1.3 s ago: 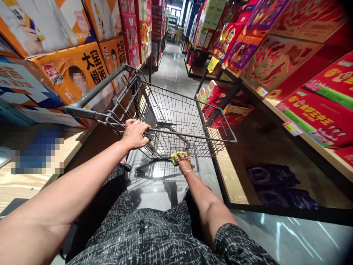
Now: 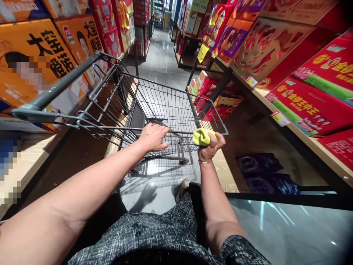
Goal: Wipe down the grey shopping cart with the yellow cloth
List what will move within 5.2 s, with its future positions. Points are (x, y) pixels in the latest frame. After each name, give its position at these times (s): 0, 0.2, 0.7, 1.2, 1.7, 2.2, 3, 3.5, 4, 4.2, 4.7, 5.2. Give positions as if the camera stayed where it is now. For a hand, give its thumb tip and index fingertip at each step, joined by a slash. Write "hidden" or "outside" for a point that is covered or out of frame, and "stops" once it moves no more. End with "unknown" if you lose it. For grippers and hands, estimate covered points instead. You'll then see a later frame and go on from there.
grey wire shopping cart: (152, 118) (151, 119) (151, 118) (154, 116) (155, 115) (156, 113) (159, 115) (160, 114) (161, 115) (161, 113) (163, 114) (169, 113)
yellow cloth: (195, 142) (200, 139) (216, 130) (206, 130) (205, 132) (204, 134) (177, 153) (187, 152) (179, 171) (184, 147) (214, 164) (168, 173)
left hand: (169, 143)/(168, 132) (168, 142)/(167, 132) (169, 142)/(168, 132) (175, 144)/(174, 134) (176, 140)/(175, 128) (162, 132)/(166, 117) (161, 140)/(175, 127) (162, 139)/(174, 126) (170, 148)/(184, 137) (170, 146)/(183, 136) (166, 143)/(180, 138) (159, 139)/(165, 131)

